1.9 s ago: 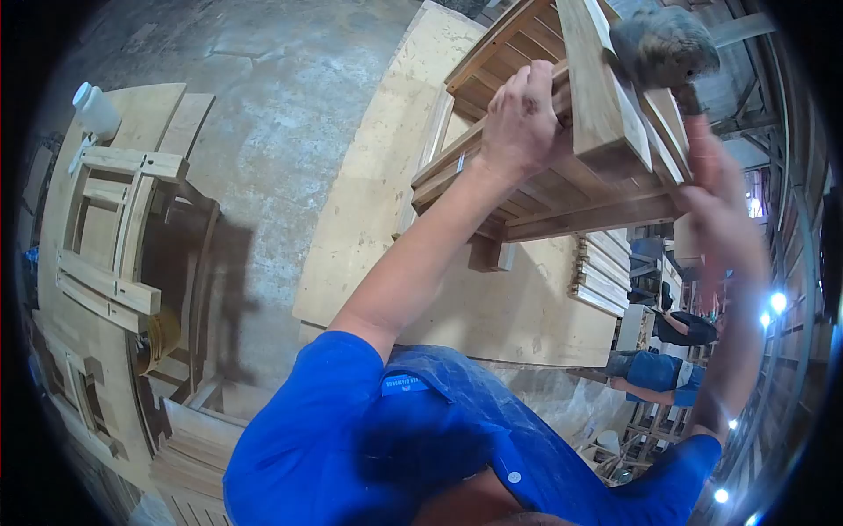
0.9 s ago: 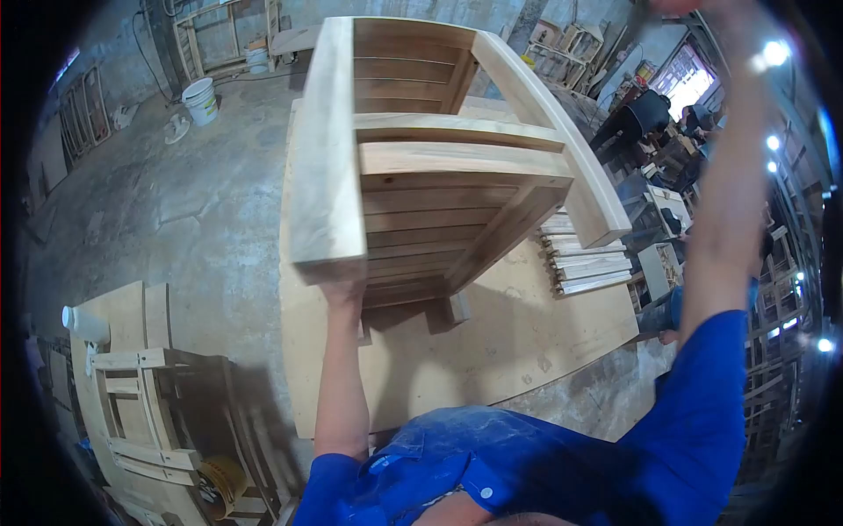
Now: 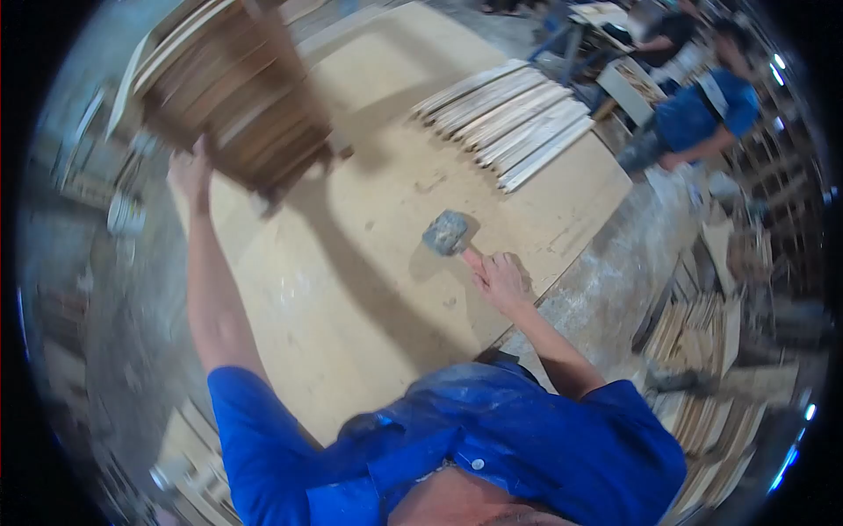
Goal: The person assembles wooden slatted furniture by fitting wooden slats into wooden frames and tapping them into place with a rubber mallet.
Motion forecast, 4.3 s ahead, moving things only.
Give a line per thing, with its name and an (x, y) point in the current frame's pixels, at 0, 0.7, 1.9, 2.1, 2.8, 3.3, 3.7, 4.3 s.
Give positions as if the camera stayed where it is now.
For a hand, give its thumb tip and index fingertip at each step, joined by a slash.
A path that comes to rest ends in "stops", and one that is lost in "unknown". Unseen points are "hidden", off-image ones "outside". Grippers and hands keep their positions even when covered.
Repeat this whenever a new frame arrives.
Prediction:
rubber mallet with red handle: (465, 250) (482, 239) stops
assembled slatted wooden furniture: (234, 99) (260, 127) stops
wooden side frame: (232, 501) (232, 501) (244, 503) (253, 500) (399, 311) (420, 283) stops
wooden side frame: (249, 508) (249, 508) (246, 511) (253, 508) (304, 419) (337, 371) stops
left hand: (199, 151)/(176, 153) outside outside outside (285, 464)/(257, 454) (296, 420)/(266, 410) outside outside
right hand: (477, 278)/(485, 267) (375, 334)/(367, 307) (271, 489)/(243, 467) (292, 492)/(268, 463) (500, 347)/(503, 320) (509, 319)/(518, 294) (506, 311)/(518, 282) (464, 380)/(453, 349)

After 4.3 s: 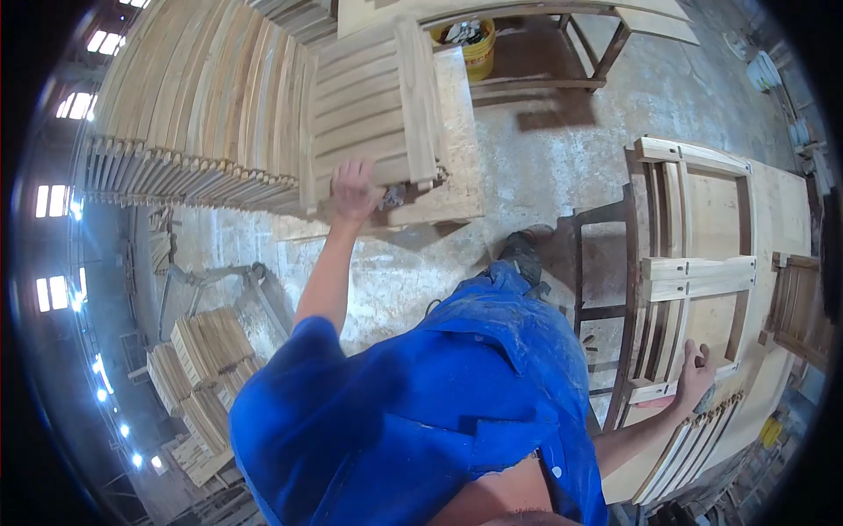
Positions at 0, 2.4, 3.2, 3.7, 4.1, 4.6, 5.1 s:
slatted wooden panel: (366, 116) hidden (809, 210) (810, 226) stops
curved wooden slat: hidden hidden hidden hidden (677, 470) (659, 481) (657, 466)
curved wooden slat: hidden hidden hidden hidden (670, 472) (652, 486) (623, 493)

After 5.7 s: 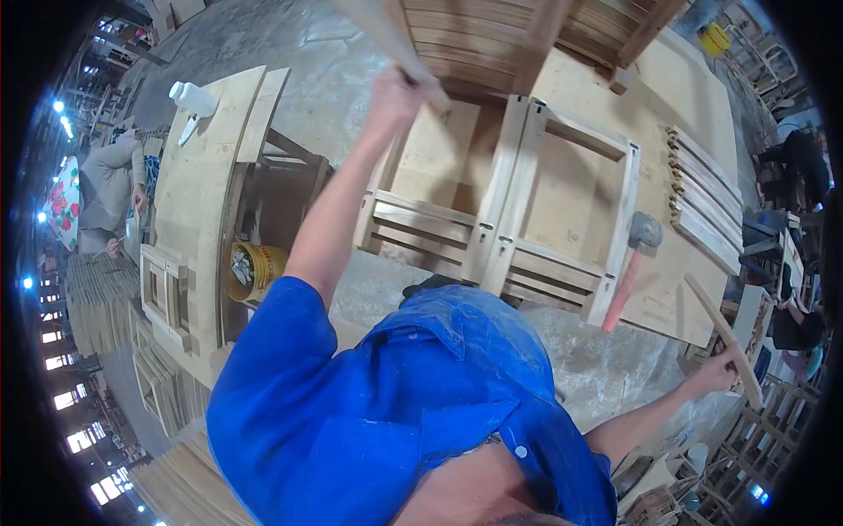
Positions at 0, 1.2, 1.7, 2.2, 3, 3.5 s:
curved wooden slat: (389, 37) (394, 47) (389, 19) (389, 19) hidden hidden
curved wooden slat: (724, 339) (518, 38) (515, 41) hidden hidden hidden
left hand: (443, 83)/(432, 76) (413, 42)/(405, 37) (353, 169)/(337, 160) (307, 445)/(280, 457) outside unknown
right hand: (735, 336)/(728, 343) (558, 11)/(568, 10) (501, 207)/(505, 212) (374, 313)/(374, 295) (315, 491)/(308, 476) (353, 461)/(350, 447)

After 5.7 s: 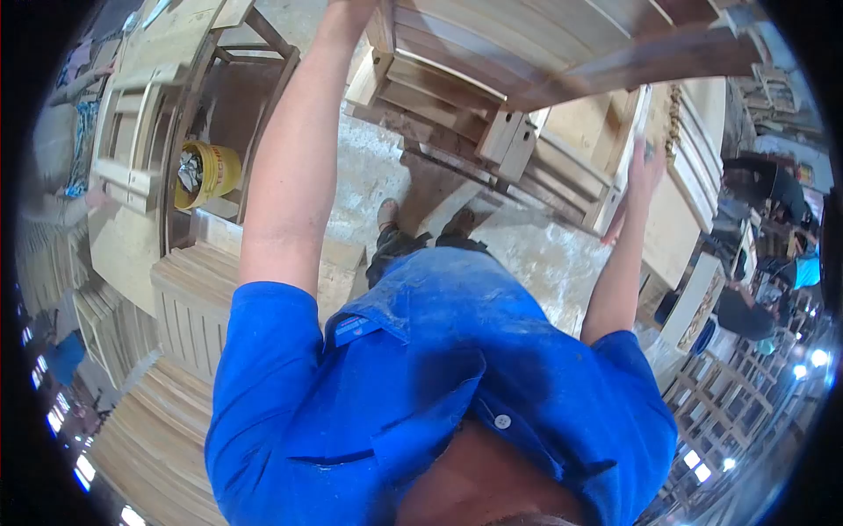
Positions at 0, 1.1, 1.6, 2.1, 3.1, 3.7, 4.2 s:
rubber mallet with red handle: (636, 184) (738, 168) (730, 273) (639, 200) (636, 206) stops
slatted wooden panel: hidden (487, 23) (474, 16) (506, 12) stops
curved wooden slat: hidden hidden hidden (711, 204) (666, 248) (505, 13) (296, 7)
curved wooden slat: hidden hidden hidden (706, 211) (687, 271) (717, 277) (724, 244)

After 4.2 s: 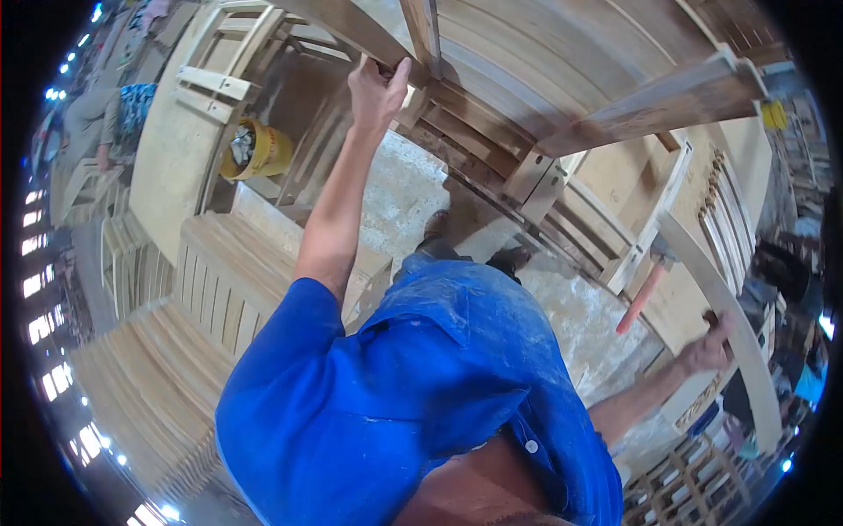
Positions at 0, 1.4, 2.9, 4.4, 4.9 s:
wooden side frame: (619, 197) (619, 197) (626, 177) hidden outside
curved wooden slat: (677, 33) (677, 33) (677, 33) hidden (678, 16)
curved wooden slat: (349, 24) outside outside hidden hidden
curved wooden slat: (731, 322) hidden (539, 77) hidden hidden
left hand: (406, 60)/(394, 55) (419, 65)/(407, 56) (617, 259)/(632, 225) unknown

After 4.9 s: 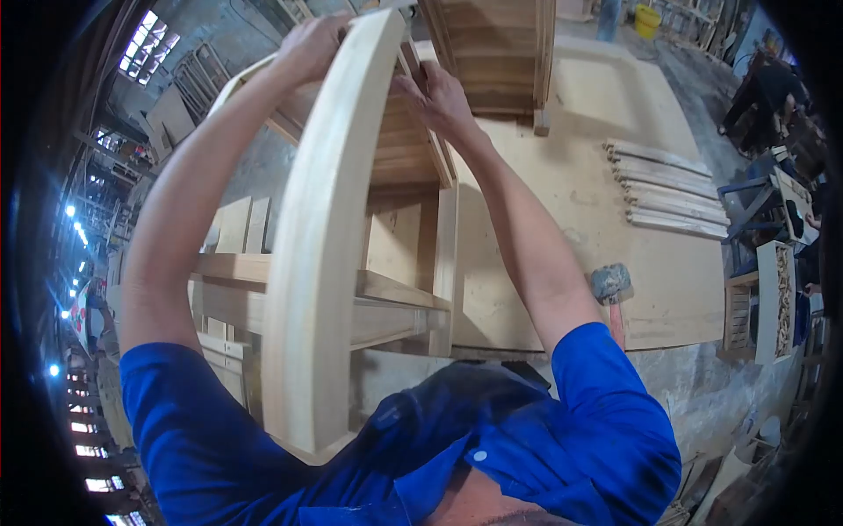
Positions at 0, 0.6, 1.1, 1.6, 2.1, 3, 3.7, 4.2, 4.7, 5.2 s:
rubber mallet with red handle: (614, 308) (614, 308) (609, 296) outside (586, 14) (579, 0) outside outside outside (285, 31)
wooden side frame: (283, 184) (284, 187) (296, 176) (299, 219) (297, 228) (310, 232) (322, 239) (280, 208) (304, 168) (272, 183)
wooden side frame: (402, 263) (402, 263) (402, 263) (402, 263) (402, 263) (402, 263) (430, 264) (315, 343) hidden hidden
slatted wooden panel: (389, 138) (380, 137) (371, 132) (405, 139) (408, 140) (417, 136) (358, 117) (371, 96) (403, 88) (402, 119)
slatted wooden panel: (369, 320) (369, 320) (369, 320) (369, 320) (369, 320) (369, 320) (273, 315) (276, 306) (275, 299) (272, 295)
left hand: (355, 44)/(353, 23) (360, 47)/(353, 24) (383, 31)/(374, 24) (352, 34)/(337, 36) (353, 37)/(346, 30) (352, 39)/(340, 39) (355, 42)/(344, 30) (167, 133)/(159, 110) (263, 81)/(274, 86) (264, 91)/(267, 93)
right hand: (393, 79)/(417, 76) (460, 122)/(478, 101) (611, 304)/(617, 288) outside outside outside (464, 14)/outside (452, 34)/outside (298, 1)/outside (232, 104)/(240, 72)

